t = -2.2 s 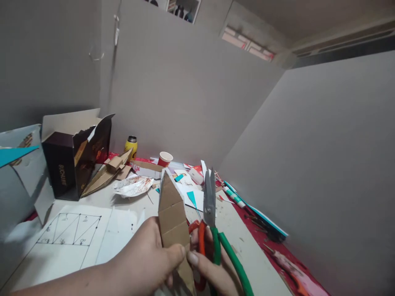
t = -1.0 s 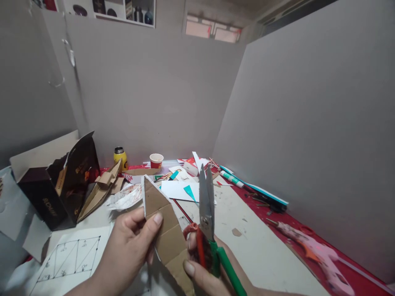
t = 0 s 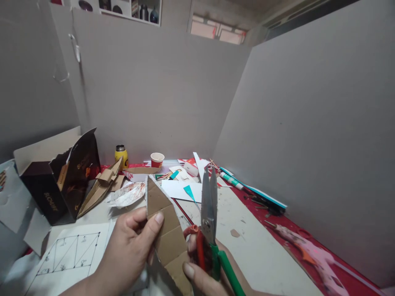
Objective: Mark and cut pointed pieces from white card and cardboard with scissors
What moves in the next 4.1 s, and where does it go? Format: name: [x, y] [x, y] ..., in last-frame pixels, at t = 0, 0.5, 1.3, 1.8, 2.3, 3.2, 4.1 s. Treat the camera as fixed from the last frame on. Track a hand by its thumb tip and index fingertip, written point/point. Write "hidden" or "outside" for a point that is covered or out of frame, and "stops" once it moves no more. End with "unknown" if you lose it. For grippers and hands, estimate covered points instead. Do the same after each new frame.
scissors with green and red handles: [209, 233] [202, 232] [202, 254] [200, 250] [193, 243] [199, 246] [201, 249]
pointed brown cardboard piece with white backing: [169, 238] [166, 239] [152, 217] [164, 231] [168, 235] [169, 240] [169, 243]
left hand: [171, 217]/[166, 236] [164, 211]/[159, 227] [151, 189]/[141, 196] [160, 203]/[152, 209] [164, 209]/[156, 208] [166, 210]/[160, 225] [169, 214]/[167, 219]
right hand: [189, 261]/[188, 251] [184, 266]/[187, 254] outside/[217, 293] [209, 283]/[195, 276] [205, 276]/[181, 271] [209, 274]/[194, 275] [209, 274]/[196, 285]

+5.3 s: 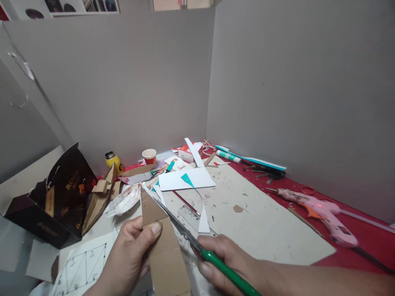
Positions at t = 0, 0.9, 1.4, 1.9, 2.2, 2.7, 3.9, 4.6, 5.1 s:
scissors with green and red handles: [196, 245] [193, 240] [191, 240] [205, 194] [183, 195] [211, 158] [196, 199] [196, 211] [195, 215]
pointed brown cardboard piece with white backing: [165, 253] [170, 259] [174, 261] [169, 263] [176, 284] [149, 188] [149, 226] [161, 235] [162, 237]
left hand: [166, 223]/[169, 224] [171, 229]/[175, 229] [174, 232]/[178, 236] [178, 241]/[181, 254] [191, 279]/outside [166, 214]/[170, 209] [175, 230]/[172, 253] [142, 209]/[144, 230] [144, 212]/[147, 233]
right hand: [196, 274]/[196, 276] [194, 269]/[192, 269] [193, 268]/[190, 264] [196, 219]/[204, 222] [182, 237]/[189, 219] [186, 176]/[196, 174] [185, 239]/[188, 228] [181, 249]/[189, 239] [180, 253]/[189, 242]

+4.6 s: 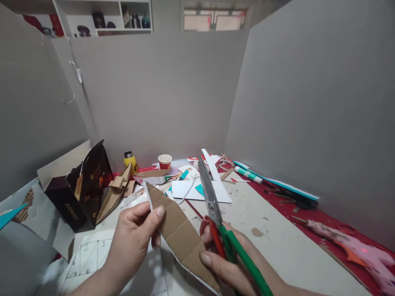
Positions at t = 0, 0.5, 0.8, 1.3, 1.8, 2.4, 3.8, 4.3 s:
scissors with green and red handles: [217, 220] [215, 224] [216, 226] [216, 226] [213, 235] [221, 188] [217, 189] [218, 181]
pointed brown cardboard piece with white backing: [179, 235] [180, 238] [179, 238] [184, 241] [181, 245] [194, 288] [196, 286] [197, 282]
left hand: [164, 207]/[163, 227] [166, 209]/[166, 231] [165, 210]/[163, 234] [176, 221]/[179, 235] [174, 218]/[174, 234] [200, 260]/[205, 275] [198, 250]/[201, 273] [187, 251]/[195, 222]
right hand: [199, 253]/[206, 246] [198, 257]/[205, 250] [198, 258]/[206, 250] [199, 260]/[206, 252] [195, 273]/[202, 257] [193, 225]/[202, 212] [190, 220]/[201, 210] [190, 208]/[202, 198]

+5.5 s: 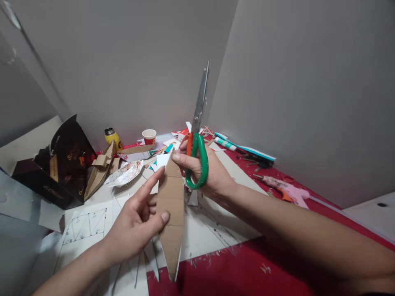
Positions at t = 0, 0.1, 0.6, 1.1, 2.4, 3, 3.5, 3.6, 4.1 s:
scissors with green and red handles: [196, 131] [196, 130] [204, 129] [185, 143] [182, 157] [179, 194] [158, 225] [155, 225] [150, 220]
pointed brown cardboard piece with white backing: [172, 210] [172, 213] [169, 214] [161, 226] [150, 212] [116, 212] [109, 208] [109, 207] [103, 214]
left hand: [168, 209]/[159, 168] [169, 212]/[162, 171] [165, 212]/[164, 175] [161, 203]/[171, 187] [148, 185]/[134, 162] [102, 177]/[68, 152] [88, 180]/[33, 155] [88, 179]/[32, 156] [76, 189]/outside
right hand: [170, 156]/[181, 151] [170, 156]/[181, 152] [173, 158]/[186, 152] [157, 175]/[172, 164] [162, 180]/[174, 174] [176, 227]/[178, 216] [153, 263]/[161, 243] [151, 266]/[161, 243] [151, 255]/[161, 226]

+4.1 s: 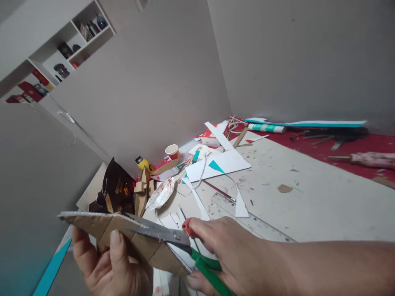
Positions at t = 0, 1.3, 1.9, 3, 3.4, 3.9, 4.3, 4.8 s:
scissors with green and red handles: [185, 244] [187, 243] [190, 245] [193, 250] [189, 242] [189, 237] [190, 236] [190, 225]
pointed brown cardboard piece with white backing: [139, 243] [141, 245] [144, 242] [152, 258] [154, 254] [160, 251] [162, 249] [159, 242]
left hand: [118, 225]/[73, 225] [121, 227]/[79, 226] [125, 228]/[86, 225] [132, 236]/[100, 231] [133, 229]/[107, 232] [136, 224]/[114, 227] [139, 223]/[117, 225] [141, 221]/[117, 214]
right hand: [192, 281]/[198, 250] [193, 285]/[200, 246] [192, 293]/[201, 255] [219, 274]/[205, 256] [207, 264]/[199, 244] [204, 254]/[201, 239] [205, 252]/[202, 239] [201, 236]/[207, 232]

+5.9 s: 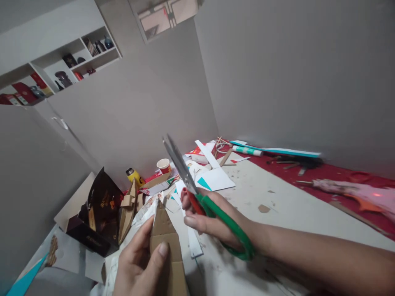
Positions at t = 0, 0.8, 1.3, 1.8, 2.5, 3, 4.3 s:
scissors with green and red handles: [193, 188] [193, 183] [190, 182] [189, 181] [191, 180] [196, 172] [200, 182]
pointed brown cardboard piece with white backing: [169, 257] [184, 270] [184, 276] [182, 281] [174, 280] [172, 269] [163, 233]
left hand: [166, 237]/[157, 216] [185, 254]/[186, 227] [186, 257]/[183, 225] [186, 259]/[187, 230] [183, 251]/[184, 220] [163, 223]/[172, 209] [177, 235]/[173, 249]
right hand: [183, 223]/[187, 211] [182, 228]/[186, 210] [186, 226]/[185, 209] [189, 226]/[186, 209] [180, 222]/[184, 204] [184, 202]/[189, 192] [180, 209]/[187, 200]

